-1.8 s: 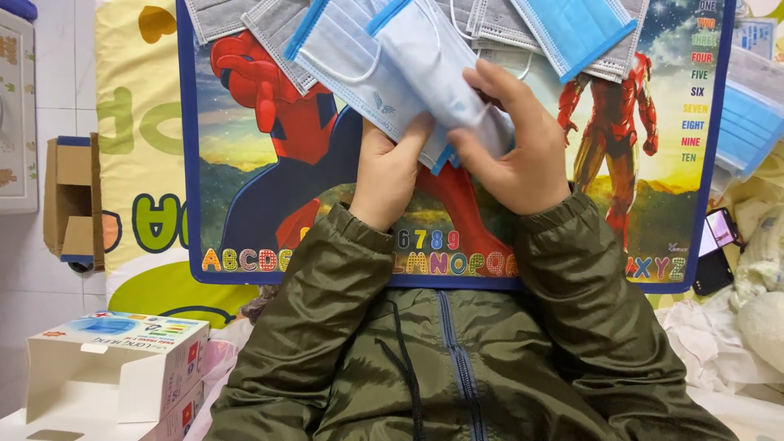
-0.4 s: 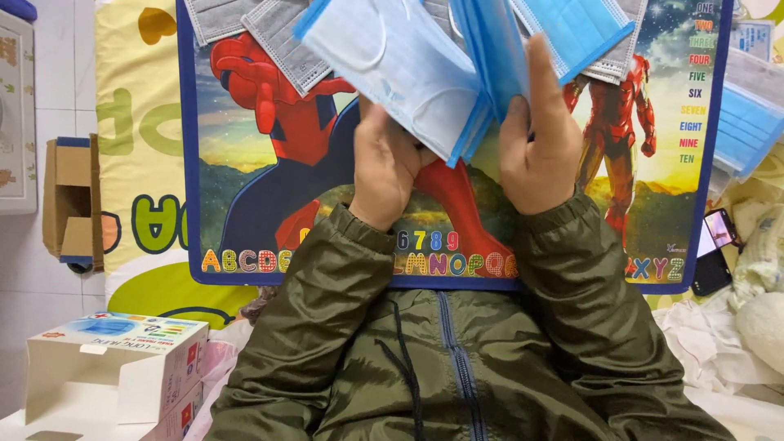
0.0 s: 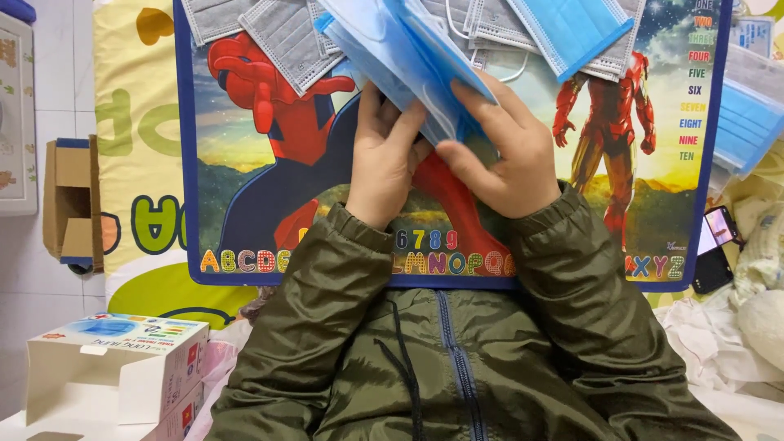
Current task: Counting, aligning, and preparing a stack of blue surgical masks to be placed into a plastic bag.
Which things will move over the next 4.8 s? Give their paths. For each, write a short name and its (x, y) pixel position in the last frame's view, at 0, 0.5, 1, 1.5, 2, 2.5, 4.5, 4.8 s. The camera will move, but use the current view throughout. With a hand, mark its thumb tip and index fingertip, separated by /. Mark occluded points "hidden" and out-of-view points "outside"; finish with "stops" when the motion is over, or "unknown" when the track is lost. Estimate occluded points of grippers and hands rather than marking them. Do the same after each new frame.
stack of blue surgical masks: (410, 67) (413, 67) (410, 73) (417, 70) (407, 85) (402, 92) (406, 107) (403, 118)
small bunch of blue surgical masks: (571, 25) (571, 25) (571, 25) (571, 25) (571, 25) (571, 25) (550, 38) (503, 114)
left hand: (411, 107)/(388, 63) (432, 121)/(407, 68) (418, 113)/(413, 109) (434, 123)/(413, 102) (412, 133)/(374, 76) (363, 114)/(400, 91) (395, 127)/(387, 94) (429, 141)/(424, 108)
right hand: (440, 147)/(455, 86) (462, 120)/(466, 84) (473, 140)/(454, 133) (463, 135)/(463, 137) (498, 110)/(499, 122) (432, 182)/(421, 153) (547, 11)/outside (496, 81)/(501, 76)

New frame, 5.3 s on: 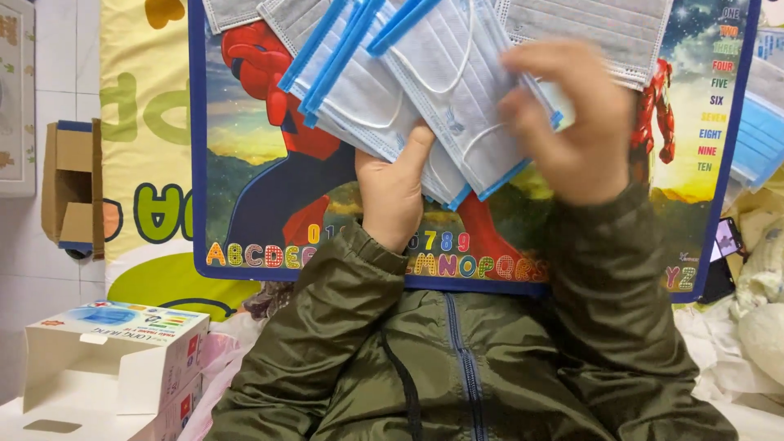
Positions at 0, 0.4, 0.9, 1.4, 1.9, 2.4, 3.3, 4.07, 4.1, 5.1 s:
stack of blue surgical masks: (386, 104) (390, 100) (398, 101) (391, 103) (416, 106) (426, 117) (423, 116) (440, 130) (446, 130) (501, 102)
left hand: (424, 134)/(402, 105) (426, 134)/(405, 105) (425, 139)/(407, 105) (412, 132)/(402, 100) (387, 143)/(418, 110) (416, 144)/(429, 120) (398, 133)/(415, 114) (380, 120)/(400, 109) (379, 119)/(400, 108) (428, 137)/(390, 62)
right hand: (500, 112)/(500, 61) (505, 114)/(494, 98) (485, 133)/(479, 84) (445, 161)/(457, 83) (435, 178)/(430, 130) (470, 161)/(469, 145) (550, 122)/(531, 94) (529, 153)/(528, 107) (520, 153)/(523, 112) (542, 139)/(577, 73)

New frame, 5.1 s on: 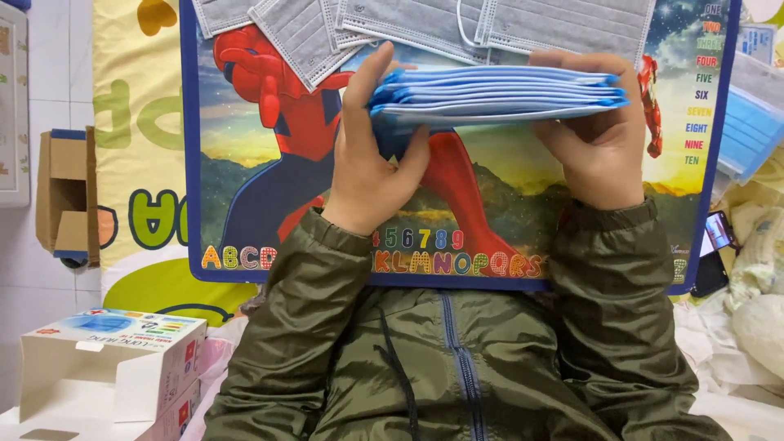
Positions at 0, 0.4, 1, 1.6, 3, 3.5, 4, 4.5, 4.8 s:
stack of blue surgical masks: (496, 96) (488, 90) (487, 105) (451, 104) (448, 91) (464, 89) stops
left hand: (424, 132)/(384, 55) (431, 142)/(382, 47) (428, 138)/(411, 85) (461, 140)/(444, 106) (440, 131)/(434, 76) (443, 143)/(440, 76) (445, 150)/(430, 69) stops
right hand: (538, 133)/(572, 67) (522, 146)/(565, 40) (515, 137)/(544, 91) (495, 137)/(510, 99) (456, 152)/(474, 70) (481, 123)/(484, 95) (492, 119)/(504, 77) (472, 119)/(480, 96) (490, 119)/(490, 97)

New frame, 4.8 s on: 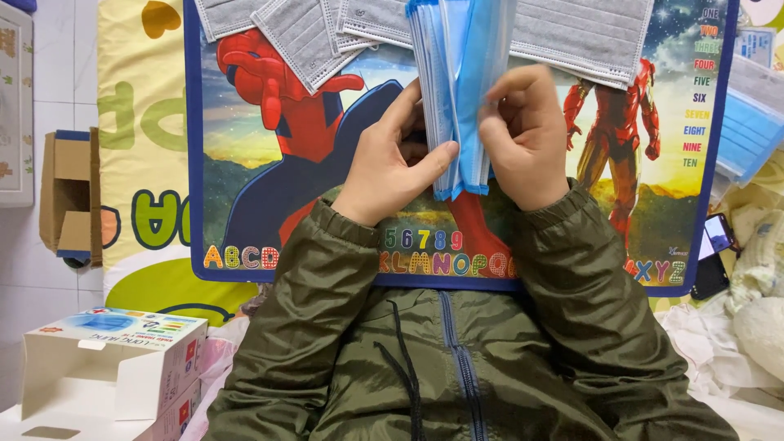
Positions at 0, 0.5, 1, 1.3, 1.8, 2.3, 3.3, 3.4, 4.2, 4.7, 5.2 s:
stack of blue surgical masks: (459, 92) (461, 92) (461, 93) (461, 94) (462, 94) (462, 95) (464, 96) (465, 97) (470, 98) (472, 99) (438, 100)
left hand: (451, 153)/(431, 73) (429, 141)/(430, 75) (439, 150)/(429, 75) (443, 149)/(431, 72) (446, 153)/(433, 73) (448, 154)/(436, 75) (444, 152)/(437, 79) (451, 153)/(438, 78) (429, 141)/(439, 82) (451, 152)/(439, 80) (424, 119)/(422, 91)
right hand: (490, 122)/(490, 100) (479, 116)/(490, 104) (465, 121)/(473, 104) (453, 129)/(476, 106) (472, 118)/(463, 104) (477, 122)/(472, 81) (475, 122)/(473, 94) (463, 123)/(464, 104) (475, 124)/(472, 114) (470, 124)/(481, 116) (467, 143)/(452, 122)

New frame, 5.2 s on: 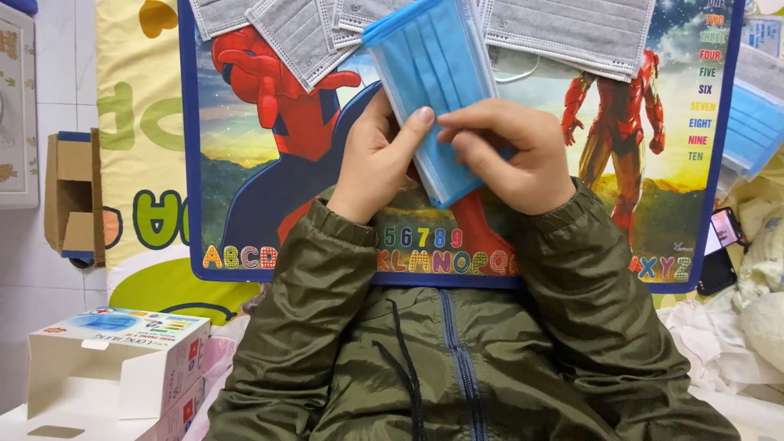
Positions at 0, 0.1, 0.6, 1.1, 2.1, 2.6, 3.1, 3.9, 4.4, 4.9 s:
stack of blue surgical masks: (435, 96) (422, 88) (458, 70) (462, 96) (455, 118) (446, 99) (445, 103) (459, 104) (431, 169) (497, 115)
clear printed plastic bag: hidden hidden hidden hidden hidden hidden hidden (48, 76) (496, 29) (557, 15)
clear printed plastic bag: hidden hidden hidden hidden hidden hidden hidden (31, 82) (479, 48) outside
left hand: (421, 116)/(419, 87) (411, 109)/(408, 87) (396, 112)/(333, 47) (420, 128)/(369, 50) (405, 133)/(383, 94) (129, 136)/(104, 123) (192, 195)/(211, 204) (117, 140)/(97, 143) (377, 170)/(375, 159) (112, 160)/(158, 140)
right hand: (465, 139)/(449, 118) (499, 108)/(494, 88) (515, 108)/(541, 65) (499, 130)/(518, 45) (481, 150)/(486, 92) (482, 136)/(489, 96) (481, 138)/(490, 100) (502, 137)/(502, 95) (485, 182)/(486, 140) (547, 148)/(531, 81)

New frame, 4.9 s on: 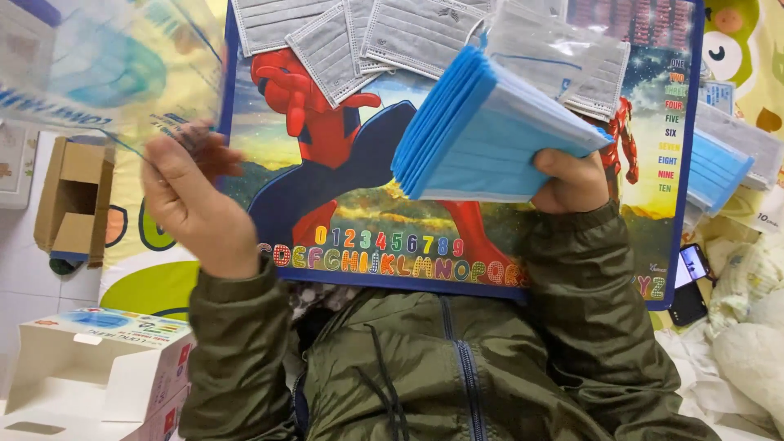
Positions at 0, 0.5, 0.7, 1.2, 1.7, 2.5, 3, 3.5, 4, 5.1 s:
stack of blue surgical masks: (496, 135) (514, 147) (503, 164) (478, 204) (495, 148) (492, 106) (506, 107) (556, 89) (524, 98) (490, 99)
clear printed plastic bag: (545, 59) (552, 71) (549, 73) (505, 102) (445, 71) (359, 91) (362, 94) (317, 80) (320, 83) (309, 78)
clear printed plastic bag: (110, 64) (322, 99) (311, 110) stops
left hand: (174, 142)/(211, 132) (315, 208)/(273, 140) (328, 167)/(295, 112) (440, 164)/(449, 125) (415, 151)/(424, 127) (403, 134)/(403, 86) (446, 148)/(452, 140) (391, 114)/(401, 104) (378, 115)/(389, 106) (400, 106)/(378, 56)
right hand: (538, 162)/(524, 109) (561, 171)/(540, 113) (557, 180)/(537, 128) (528, 199)/(523, 180) (547, 170)/(510, 108) (536, 124)/(521, 88) (561, 112)/(538, 88) (597, 108)/(587, 77) (559, 114)/(562, 87) (526, 126)/(530, 103)

